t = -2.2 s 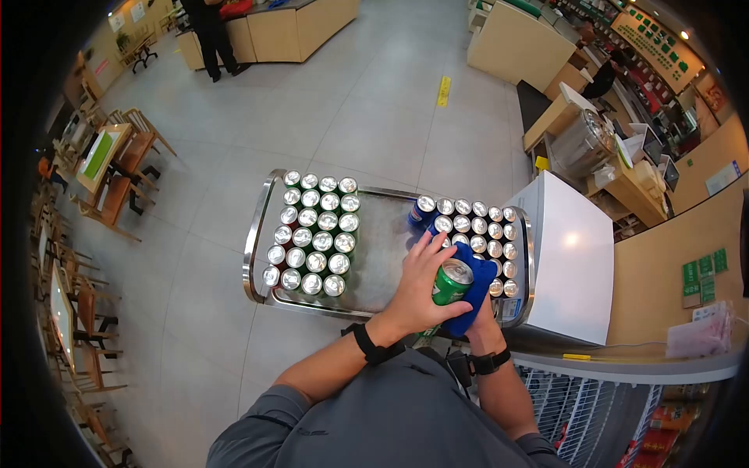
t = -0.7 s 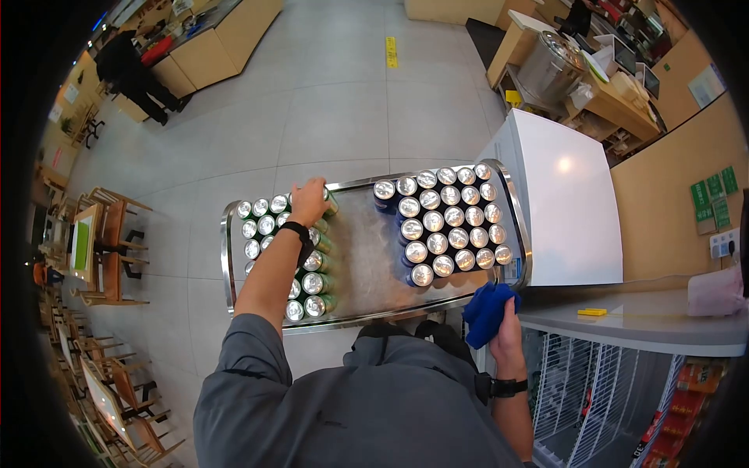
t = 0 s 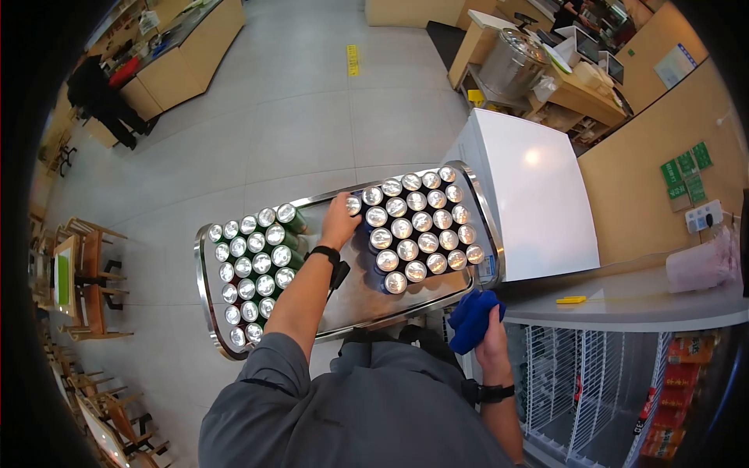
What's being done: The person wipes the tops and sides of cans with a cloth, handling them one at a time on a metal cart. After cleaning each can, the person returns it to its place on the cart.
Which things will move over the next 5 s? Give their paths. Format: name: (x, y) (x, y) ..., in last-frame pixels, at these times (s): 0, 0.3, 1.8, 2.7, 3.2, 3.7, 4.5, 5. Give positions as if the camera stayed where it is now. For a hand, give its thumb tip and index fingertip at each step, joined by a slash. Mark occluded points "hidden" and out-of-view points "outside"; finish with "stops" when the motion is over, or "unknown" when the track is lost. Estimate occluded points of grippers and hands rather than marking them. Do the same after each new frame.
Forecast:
blue cleaning cloth: (472, 319) (471, 319) (419, 310) (471, 284) (480, 325) (471, 287) (509, 258) (448, 284)
blue Pepsi can: (353, 207) (349, 250) (398, 325) (468, 302) (464, 299) (446, 293) (492, 268) (519, 307)
left hand: (359, 217)/(348, 195) (358, 255)/(342, 237) (414, 338)/(402, 309) (491, 317)/(478, 280) (493, 311)/(458, 272) (446, 285)/(438, 261) (515, 275)/(496, 241) (534, 322)/(538, 288)
right hand: (498, 305)/(478, 298) (492, 305)/(477, 297) (412, 333)/(404, 303) (471, 279)/(447, 275) (477, 288)/(456, 290) (467, 300)/(451, 283) (523, 255)/(487, 236) (491, 266)/(466, 263)

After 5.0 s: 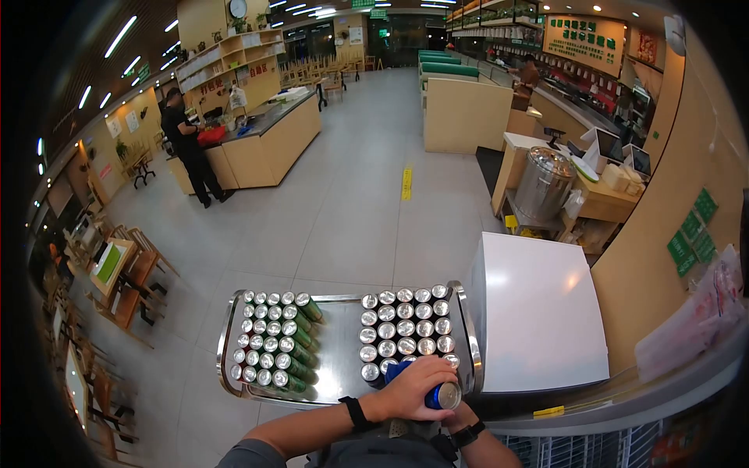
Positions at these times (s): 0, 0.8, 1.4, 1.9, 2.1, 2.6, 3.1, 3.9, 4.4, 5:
blue cleaning cloth: (397, 372) (427, 395) (367, 352) (339, 337) (358, 341) (336, 351) (380, 377) (338, 359) (393, 388) (416, 414)
blue Pepsi can: (440, 395) (415, 362) (348, 354) (321, 345) (332, 345) (371, 371) (345, 362) (300, 369) (313, 343) (306, 315)
left hand: (451, 411)/(455, 378) (426, 373)/(409, 342) (328, 352)/(335, 330) (317, 342)/(305, 319) (345, 355)/(316, 322) (382, 386)/(366, 351) (350, 374)/(335, 338) (294, 378)/(286, 352) (308, 353)/(305, 332) (308, 324)/(302, 305)
right hand: (440, 364)/(418, 359) (428, 362)/(414, 356) (352, 365)/(354, 337) (320, 354)/(325, 324) (355, 332)/(334, 323) (383, 350)/(359, 353) (367, 350)/(356, 349) (329, 350)/(329, 345) (394, 372)/(401, 364) (421, 401)/(432, 394)

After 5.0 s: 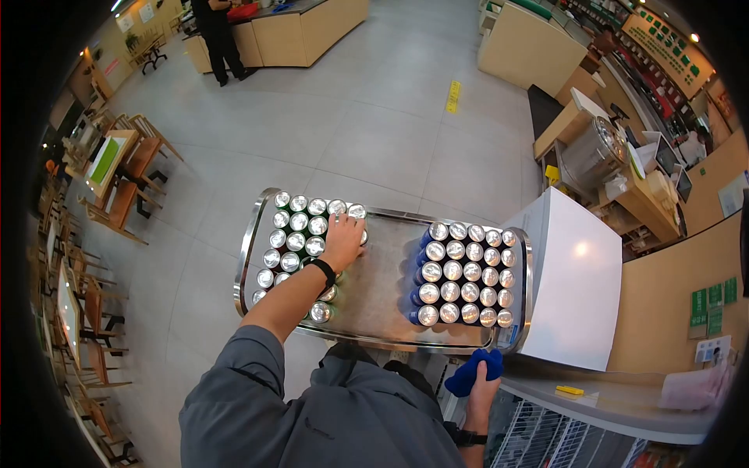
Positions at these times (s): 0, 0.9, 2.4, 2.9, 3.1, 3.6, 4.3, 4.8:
blue cleaning cloth: (473, 372) (482, 360) (496, 339) (521, 340) (516, 344) (524, 340) (463, 338) (483, 370)
blue Pepsi can: (427, 315) (427, 316) (460, 331) (484, 337) (480, 344) (487, 344) (519, 355) (512, 345)
left hand: (363, 248)/(361, 225) (429, 338)/(435, 314) (471, 360)/(477, 329) (494, 365)/(504, 332) (490, 371)/(503, 338) (497, 373)/(508, 340) (532, 380)/(550, 352) (532, 373)/(537, 337)
right hand: (483, 362)/(490, 353) (489, 351)/(490, 345) (484, 342)/(491, 325) (508, 353)/(513, 325) (501, 364)/(506, 334) (516, 341)/(523, 325) (522, 339)/(496, 322) (506, 336)/(488, 324)

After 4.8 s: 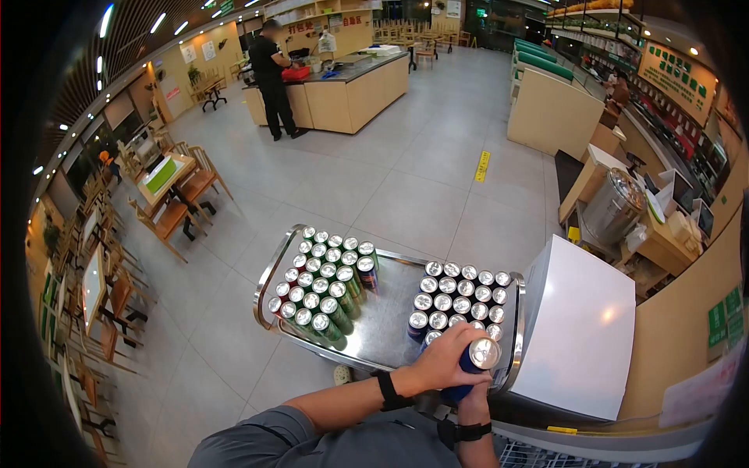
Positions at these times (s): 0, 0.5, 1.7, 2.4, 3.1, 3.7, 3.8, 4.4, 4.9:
blue cleaning cloth: (456, 391) (459, 376) (494, 364) (451, 393) (465, 365) (480, 354) (476, 351) (481, 368) (454, 403)
blue Pepsi can: (477, 358) (471, 340) (477, 349) (473, 364) (452, 328) (459, 343) (463, 336) (468, 354) (475, 379)
left hand: (487, 377)/(487, 333) (468, 345)/(467, 317) (485, 364)/(480, 318) (478, 380)/(488, 342) (461, 338)/(450, 302) (449, 330)/(456, 315) (450, 328)/(456, 314) (476, 369)/(469, 310) (479, 399)/(490, 365)
right hand: (481, 357)/(466, 347) (498, 354)/(465, 333) (511, 366)/(490, 327) (485, 368)/(458, 353) (480, 342)/(467, 332) (489, 350)/(474, 331) (477, 351)/(477, 333) (507, 360)/(479, 326) (485, 377)/(459, 361)

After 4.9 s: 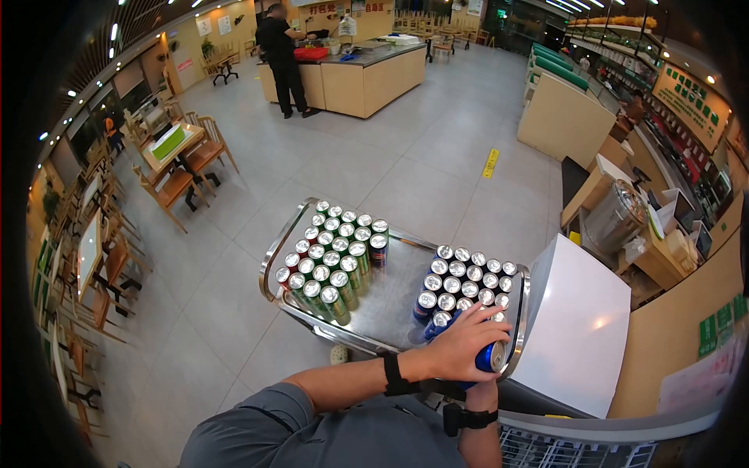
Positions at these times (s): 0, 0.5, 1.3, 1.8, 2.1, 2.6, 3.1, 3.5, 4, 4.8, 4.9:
blue cleaning cloth: (466, 380) (449, 381) (474, 351) (474, 358) (478, 363) (480, 366) (485, 370) (490, 375) (493, 357) (473, 345) (469, 343)
blue Pepsi can: (489, 356) (475, 353) (409, 290) (372, 261) stops
blue Pepsi can: (425, 304) (425, 304) (425, 304) (425, 304) (425, 304) (425, 304) (426, 302) (408, 317) (434, 317) (462, 326) (464, 325)
left hand: (494, 374)/(508, 340) (482, 369)/(494, 334) (417, 305)/(415, 276) (379, 268)/(372, 246) (380, 269)/(374, 245) (408, 283)/(406, 268) (431, 312)/(423, 290) (417, 324)/(406, 305) (443, 330)/(440, 309) (467, 339)/(467, 316) (466, 340)/(468, 318)
right hand: (498, 355)/(472, 338) (478, 336)/(458, 324) (478, 335)/(480, 329) (482, 345)/(484, 339) (484, 350)/(486, 346) (494, 355)/(493, 350) (502, 367)/(501, 357) (496, 371)/(498, 363) (486, 355)/(494, 345) (457, 355)/(477, 336) (452, 356)/(470, 334)

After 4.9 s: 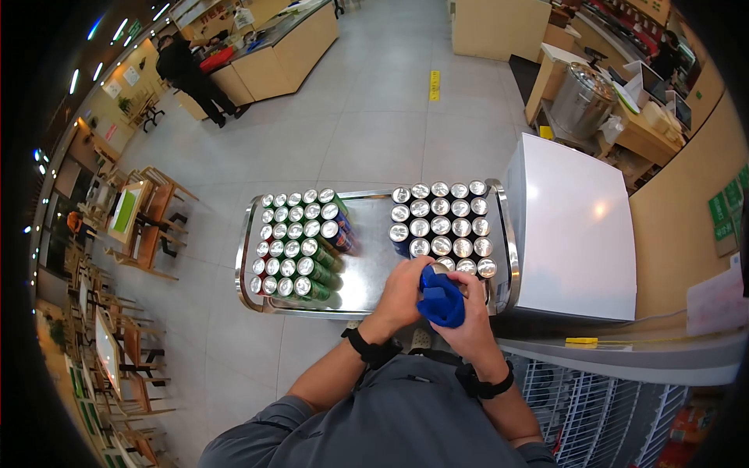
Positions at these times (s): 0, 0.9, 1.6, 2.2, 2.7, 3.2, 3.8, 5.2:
blue cleaning cloth: (441, 298) (463, 276) (433, 280) (466, 331) (470, 312) (477, 272) (488, 275) (465, 300)
blue Pepsi can: (433, 276) (433, 283) (476, 322) (478, 306) (469, 278) (450, 268) (464, 287) (450, 276)
left hand: (440, 293)/(434, 268) (439, 303)/(439, 249) (482, 338)/(495, 294) (490, 334)/(488, 270) (475, 281)/(468, 253) (435, 253)/(440, 234) (485, 313)/(468, 256) (432, 259)/(441, 240)
right hand: (426, 320)/(439, 288) (457, 292)/(459, 263) (476, 290)/(453, 278) (474, 283)/(460, 278) (489, 277)/(459, 268) (449, 296)/(460, 258) (510, 272)/(457, 249) (479, 283)/(450, 270)

